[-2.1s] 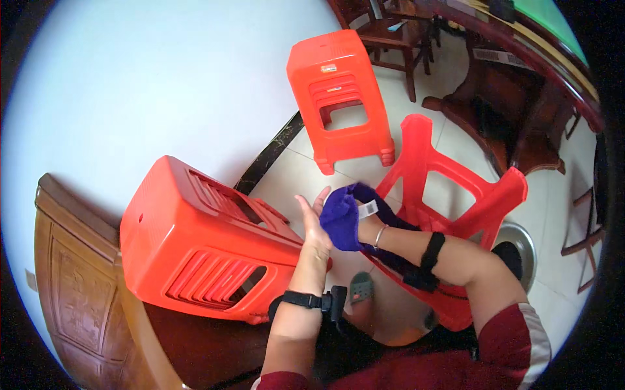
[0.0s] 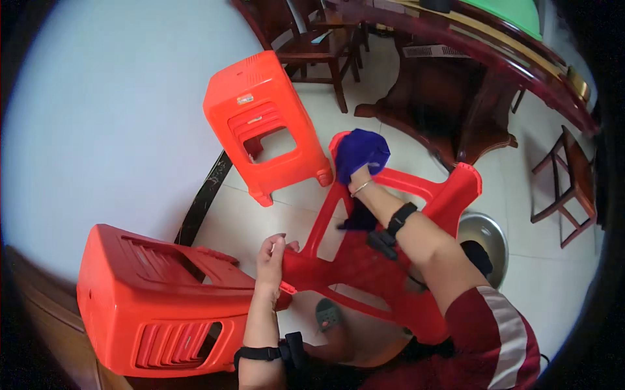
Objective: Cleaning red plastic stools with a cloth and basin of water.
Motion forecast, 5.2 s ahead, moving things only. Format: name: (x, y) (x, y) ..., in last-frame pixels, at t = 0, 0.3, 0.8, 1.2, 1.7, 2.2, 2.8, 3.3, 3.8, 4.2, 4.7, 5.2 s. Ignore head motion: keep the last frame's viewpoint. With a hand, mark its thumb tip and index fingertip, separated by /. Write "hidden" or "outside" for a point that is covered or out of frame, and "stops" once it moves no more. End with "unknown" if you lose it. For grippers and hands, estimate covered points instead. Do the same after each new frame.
purple cloth: (360, 156) (320, 233) (378, 267) (374, 237) (369, 256) (344, 267) (439, 262) (434, 293) (407, 274) (477, 129) (540, 141) (428, 216)
red plastic stool: (381, 244) (372, 218) (382, 235) (377, 230) (363, 228) (377, 238) (389, 240) (399, 241) (386, 221) (378, 260) (361, 265) (376, 240)
left hand: (280, 237)/(286, 236) (280, 240)/(285, 237) (300, 244)/(291, 233) (307, 248)/(296, 240) (303, 240)/(296, 232) (303, 232)/(294, 227) (310, 225)/(301, 222) (390, 287)/(384, 265) (388, 281)/(382, 250) (385, 241)/(369, 215) (390, 231)/(391, 220) (348, 247)/(329, 212)
right hand: (346, 150)/(344, 151) (303, 261)/(304, 248) (397, 283)/(399, 284) (376, 234)/(369, 224) (370, 277)/(372, 271) (353, 288)/(354, 286) (473, 253)/(480, 244) (466, 327)/(460, 302) (420, 281)/(428, 262) (513, 96)/(504, 93) (576, 104)/(565, 82) (419, 231)/(426, 210)

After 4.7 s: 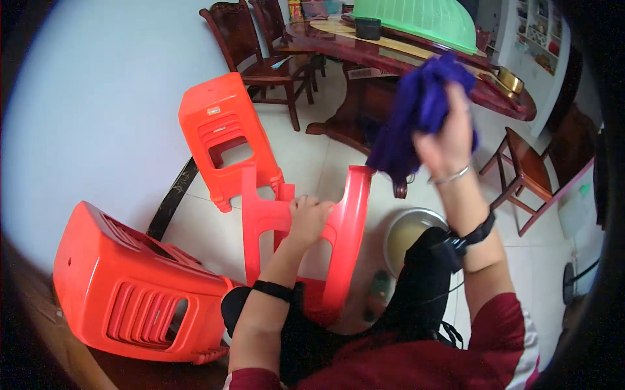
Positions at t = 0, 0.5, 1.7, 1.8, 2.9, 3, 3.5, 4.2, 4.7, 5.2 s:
purple cloth: (418, 112) (366, 206) (325, 183) (333, 182) (332, 261) (320, 261) (343, 281) (421, 204) (439, 151) (356, 158)
red plastic stool: (308, 244) (321, 228) (313, 228) (313, 227) (319, 219) (316, 214) (312, 220) (325, 221) (342, 206) (319, 215)
left hand: (329, 212)/(330, 204) (297, 235)/(279, 204) (274, 256)/(267, 227) (275, 255)/(267, 226) (285, 239)/(289, 230) (282, 243)/(288, 234) (284, 241)/(272, 226) (336, 236)/(324, 237) (274, 189)/(293, 196) (268, 199)/(281, 196)
right hand: (451, 80)/(437, 68) (360, 219)/(365, 202) (317, 208)/(315, 192) (326, 206)/(325, 189) (327, 291)/(313, 277) (301, 292)/(286, 276) (343, 310)/(336, 310) (438, 177)/(437, 168) (456, 129)/(455, 114) (341, 161)/(344, 140)

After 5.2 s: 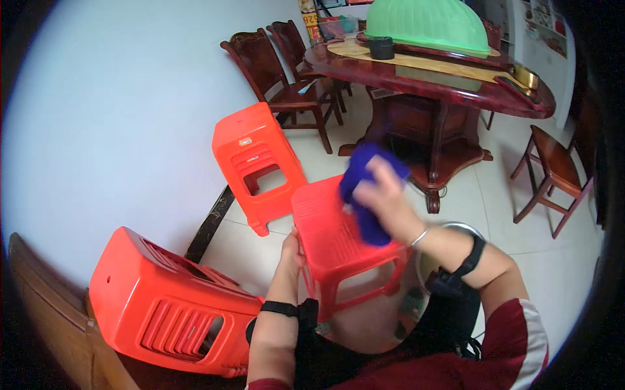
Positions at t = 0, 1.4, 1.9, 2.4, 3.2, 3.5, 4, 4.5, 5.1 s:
purple cloth: (369, 185) (390, 225) (323, 224) (379, 204) (371, 258) (429, 201) (454, 228) (433, 256) (433, 256)
red plastic stool: (347, 239) (340, 235) (336, 227) (336, 223) (336, 208) (332, 212) (327, 217) (333, 219) (343, 201)
left hand: (296, 227)/(309, 223) (290, 229)/(305, 226) (294, 216)/(313, 212) (300, 227)/(309, 224) (302, 208)/(312, 197) (290, 215)/(300, 204) (285, 221)/(291, 213) (307, 216)/(298, 221) (350, 219)/(309, 203)
right hand: (355, 190)/(357, 169) (369, 256)/(381, 230) (335, 231)/(338, 207) (412, 200)/(404, 197) (380, 256)/(381, 255) (450, 165)/(448, 169) (458, 212)/(463, 211) (388, 172)/(394, 182) (418, 185)/(402, 188)

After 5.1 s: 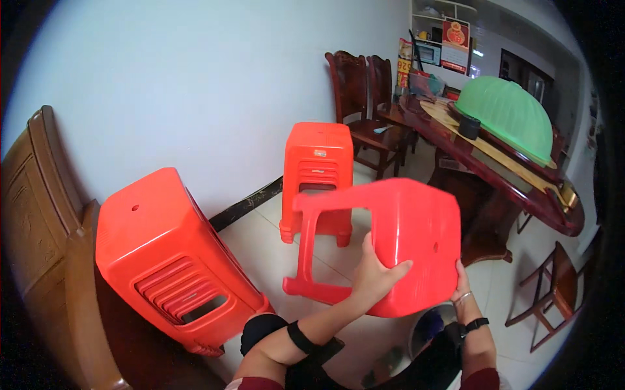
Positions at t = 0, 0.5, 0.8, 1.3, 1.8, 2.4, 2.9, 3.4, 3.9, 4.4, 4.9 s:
red plastic stool: (386, 246) (363, 128) (327, 134) (331, 117) (320, 171) stops
orange-red plastic stool: (171, 261) (171, 261) (171, 261) (171, 261) (171, 261) (171, 261) (171, 261) (175, 259) (177, 259) (175, 240) (164, 142)
left hand: (405, 261)/(375, 233) (327, 134)/(301, 112) (299, 139)/(277, 127) (304, 101)/(280, 97) (302, 190)/(296, 187) (347, 263)/(339, 264) (194, 248)/(183, 232) (100, 237)/(109, 238) (100, 251)/(106, 244) (86, 217)/(94, 207) unknown
right hand: (456, 258)/(440, 255) (426, 147)/(412, 145) (371, 120)/(365, 126) (367, 95)/(369, 101) (363, 185)/(369, 193) (499, 292)/(497, 292) (486, 311)/(484, 312) (322, 251)/(324, 257) (184, 207)/(198, 216) (179, 155)/(183, 167) outside

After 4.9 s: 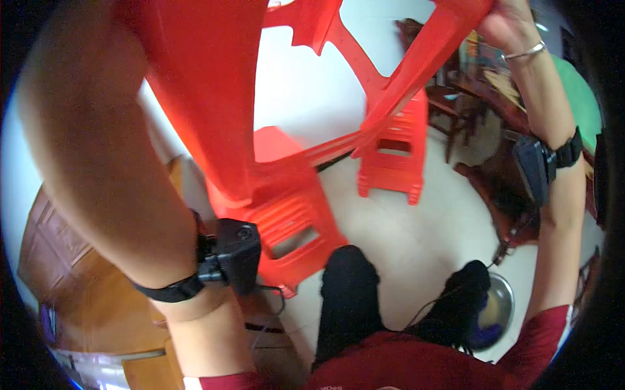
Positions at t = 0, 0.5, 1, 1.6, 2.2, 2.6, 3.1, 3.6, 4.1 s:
purple cloth: (483, 330) (483, 330) (483, 330) (483, 330) (468, 326) (485, 320) (524, 302) (499, 305) (488, 326)
orange-red plastic stool: (293, 83) (467, 163) (432, 224) (428, 210) (431, 214) stops
left hand: outside (448, 150)/(428, 117) (411, 207)/(408, 187) (485, 248)/(491, 235) (532, 276)/(528, 277) (505, 297)/(503, 298) (523, 296)/(526, 293) (504, 289)/(507, 283) (504, 295)/(507, 292)
right hand: outside (537, 162)/(529, 158) (471, 215)/(470, 216) (513, 307)/(511, 307) (456, 326)/(458, 325) (496, 311)/(491, 311) (523, 312)/(528, 304) (500, 308)/(495, 312) (457, 339)/(456, 339)

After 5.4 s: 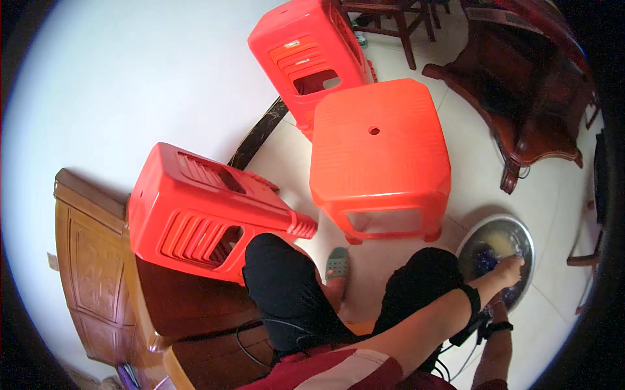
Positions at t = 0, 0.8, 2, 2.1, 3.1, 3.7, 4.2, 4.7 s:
purple cloth: (487, 260) (562, 286) (530, 286) (530, 288) (525, 286) (516, 282) (538, 264) (544, 284)
left hand: (516, 269)/(520, 262) (530, 301)/(544, 271) (532, 304)/(542, 291) (531, 305)/(542, 294) (546, 264)/(539, 256) (535, 281)/(527, 261) (534, 305)/(550, 295) (545, 308)/(555, 288)

